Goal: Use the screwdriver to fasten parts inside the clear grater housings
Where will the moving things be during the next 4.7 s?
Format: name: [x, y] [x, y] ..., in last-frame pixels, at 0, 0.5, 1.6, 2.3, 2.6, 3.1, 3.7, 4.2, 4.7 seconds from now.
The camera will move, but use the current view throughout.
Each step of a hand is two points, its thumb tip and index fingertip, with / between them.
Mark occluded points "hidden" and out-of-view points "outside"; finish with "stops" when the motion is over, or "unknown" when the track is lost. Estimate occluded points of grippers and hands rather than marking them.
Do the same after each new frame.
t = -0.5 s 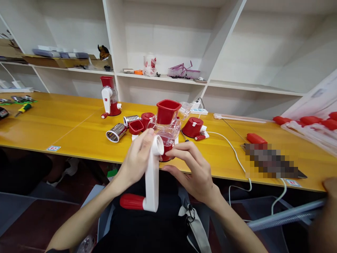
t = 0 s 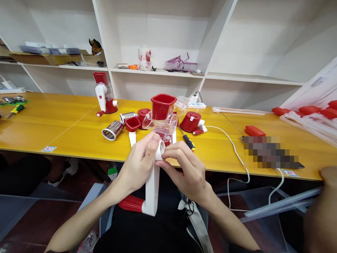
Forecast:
white crank handle with red grip: [152, 180] [153, 179] [155, 181] [160, 183] [159, 179] [171, 182] [176, 171] [217, 141] [198, 141]
left hand: [159, 134]/[159, 152] [160, 134]/[158, 152] [161, 128]/[157, 149] [160, 135]/[153, 150] [153, 131]/[151, 145] [183, 147]/[176, 153] [178, 159]/[178, 147] [177, 153]/[176, 137] [180, 155]/[180, 142]
right hand: [158, 161]/[163, 162] [159, 157]/[164, 162] [160, 157]/[165, 159] [170, 162]/[173, 162] [198, 152]/[203, 156] [172, 148]/[175, 148] [177, 174]/[166, 174] [214, 147]/[220, 145] [197, 147]/[202, 143]

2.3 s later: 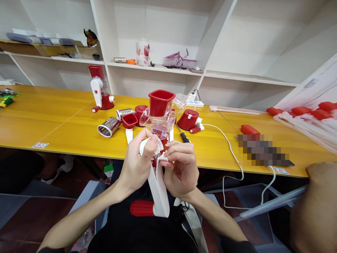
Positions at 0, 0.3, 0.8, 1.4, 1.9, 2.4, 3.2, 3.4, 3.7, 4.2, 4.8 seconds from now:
white crank handle with red grip: [156, 181] [156, 176] [170, 179] [175, 168] [216, 138] [196, 139] [203, 143] stops
white crank handle with red grip: [200, 128] [200, 128] [200, 128] [200, 128] [200, 128] [200, 128] [198, 126] [205, 120] [221, 108] [147, 122] [181, 159]
left hand: [158, 131]/[151, 146] [150, 127]/[148, 142] [182, 144]/[174, 150] [176, 157]/[175, 144] [175, 150]/[174, 134] [177, 153]/[178, 139] [178, 154]/[180, 145] [178, 154]/[181, 146] [173, 147]/[173, 135] [161, 138]/[161, 126] [178, 155]/[183, 183]
right hand: [167, 159]/[170, 160] [197, 149]/[201, 153] [170, 145]/[173, 145] [174, 171]/[162, 171] [211, 145]/[217, 144] [195, 145]/[200, 141] [198, 127]/[204, 126] unknown

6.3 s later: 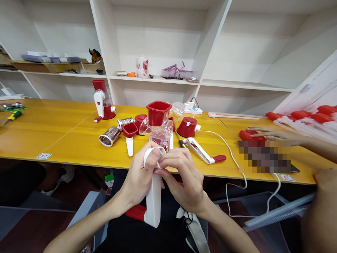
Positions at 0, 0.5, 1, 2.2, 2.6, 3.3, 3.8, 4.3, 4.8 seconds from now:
white crank handle with red grip: [153, 190] [153, 190] [150, 190] [152, 185] [148, 183] [153, 183] [153, 183] [145, 179] [160, 177]
left hand: [162, 145]/[160, 160] [160, 145]/[157, 161] [157, 145]/[156, 162] [153, 143]/[154, 158] [151, 143]/[152, 158] [150, 143]/[151, 159] [153, 144]/[154, 160] [142, 138]/[149, 150] [161, 142]/[167, 155]
right hand: [158, 167]/[161, 169] [160, 168]/[162, 169] [155, 170]/[161, 168] [161, 164]/[163, 167] [155, 166]/[154, 161] [159, 166]/[157, 165] [158, 166]/[156, 162] [188, 163]/[186, 155] [164, 154]/[164, 149]

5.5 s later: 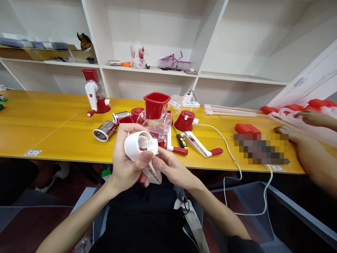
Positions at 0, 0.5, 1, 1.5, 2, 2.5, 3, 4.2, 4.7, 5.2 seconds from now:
white crank handle with red grip: [147, 159] [162, 149] [195, 122] [209, 133] [201, 136] [212, 139] stops
red food pusher: [156, 105] [156, 105] [156, 105] [156, 105] [156, 105] [156, 105] [156, 105] [116, 102] [135, 134] [133, 135]
clear grater housing: [157, 124] [157, 124] [157, 124] [157, 124] [157, 124] [157, 124] [155, 124] [160, 116] stops
left hand: [153, 152]/[145, 135] [136, 141]/[142, 126] [109, 114]/[116, 119] [115, 117]/[119, 120] [116, 115]/[117, 120] [141, 123]/[139, 121] [144, 125]/[135, 119] [127, 112]/[116, 83] [138, 141]/[141, 127] [132, 144]/[141, 127]
right hand: [151, 157]/[140, 158] [173, 148]/[158, 157] [194, 121]/[193, 129] [205, 137]/[212, 137] [198, 139]/[204, 137] [176, 127]/[182, 115] [157, 133]/[166, 110] [158, 130]/[169, 109] stops

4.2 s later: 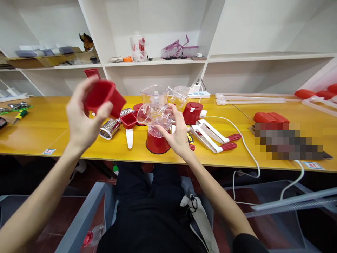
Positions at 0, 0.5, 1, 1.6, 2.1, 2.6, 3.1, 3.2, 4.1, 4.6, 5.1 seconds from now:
red food pusher: [105, 99] [136, 131] [135, 132] stops
clear grater housing: [157, 111] [156, 111] [157, 112] [159, 112] [160, 113] [159, 113] [166, 107] [172, 105] [187, 96] [186, 98] [182, 103]
red suction base: [158, 142] [158, 142] [158, 142] [161, 140] [162, 141] [163, 141] [164, 139] [164, 137] [174, 128] stops
left hand: [116, 109]/[104, 79] [140, 138]/[142, 123] [134, 141]/[142, 123] [169, 140]/[154, 126] [172, 137]/[157, 127] [173, 138]/[155, 127] [172, 140]/[158, 124] [172, 143]/[158, 124] [178, 133]/[162, 120] [180, 135]/[167, 123] [169, 135]/[167, 134]
right hand: [155, 126]/[168, 101] [156, 126]/[169, 102] [155, 127]/[168, 101] [156, 128]/[171, 105] [158, 126]/[171, 104] [158, 126]/[172, 102] [174, 120]/[184, 96] [181, 115]/[192, 93] [198, 106]/[210, 90] [196, 107]/[207, 90] [199, 104]/[205, 89]

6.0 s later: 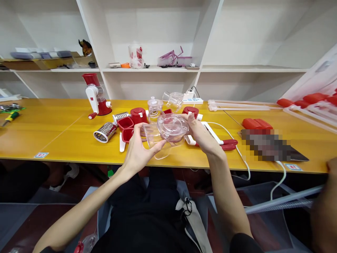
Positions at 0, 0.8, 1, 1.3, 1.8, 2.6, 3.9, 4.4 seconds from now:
clear grater housing: [166, 132] [163, 131] [160, 131] [152, 133] [151, 130] stops
black and yellow screwdriver: [179, 141] [179, 141] [179, 141] [179, 141] [198, 134] [206, 123] [271, 97] [206, 45]
left hand: [165, 141]/[149, 127] [157, 144]/[155, 126] [166, 145]/[156, 123] [161, 140]/[146, 119] [158, 139]/[147, 119] [156, 139]/[146, 120] [159, 140]/[146, 118] [157, 139]/[145, 122]
right hand: [189, 114]/[169, 119] [161, 133]/[170, 118] [160, 138]/[167, 120] [171, 132]/[167, 121] [197, 137]/[201, 133] [200, 125]/[206, 123] [261, 90]/[272, 99] [186, 35]/[202, 46]

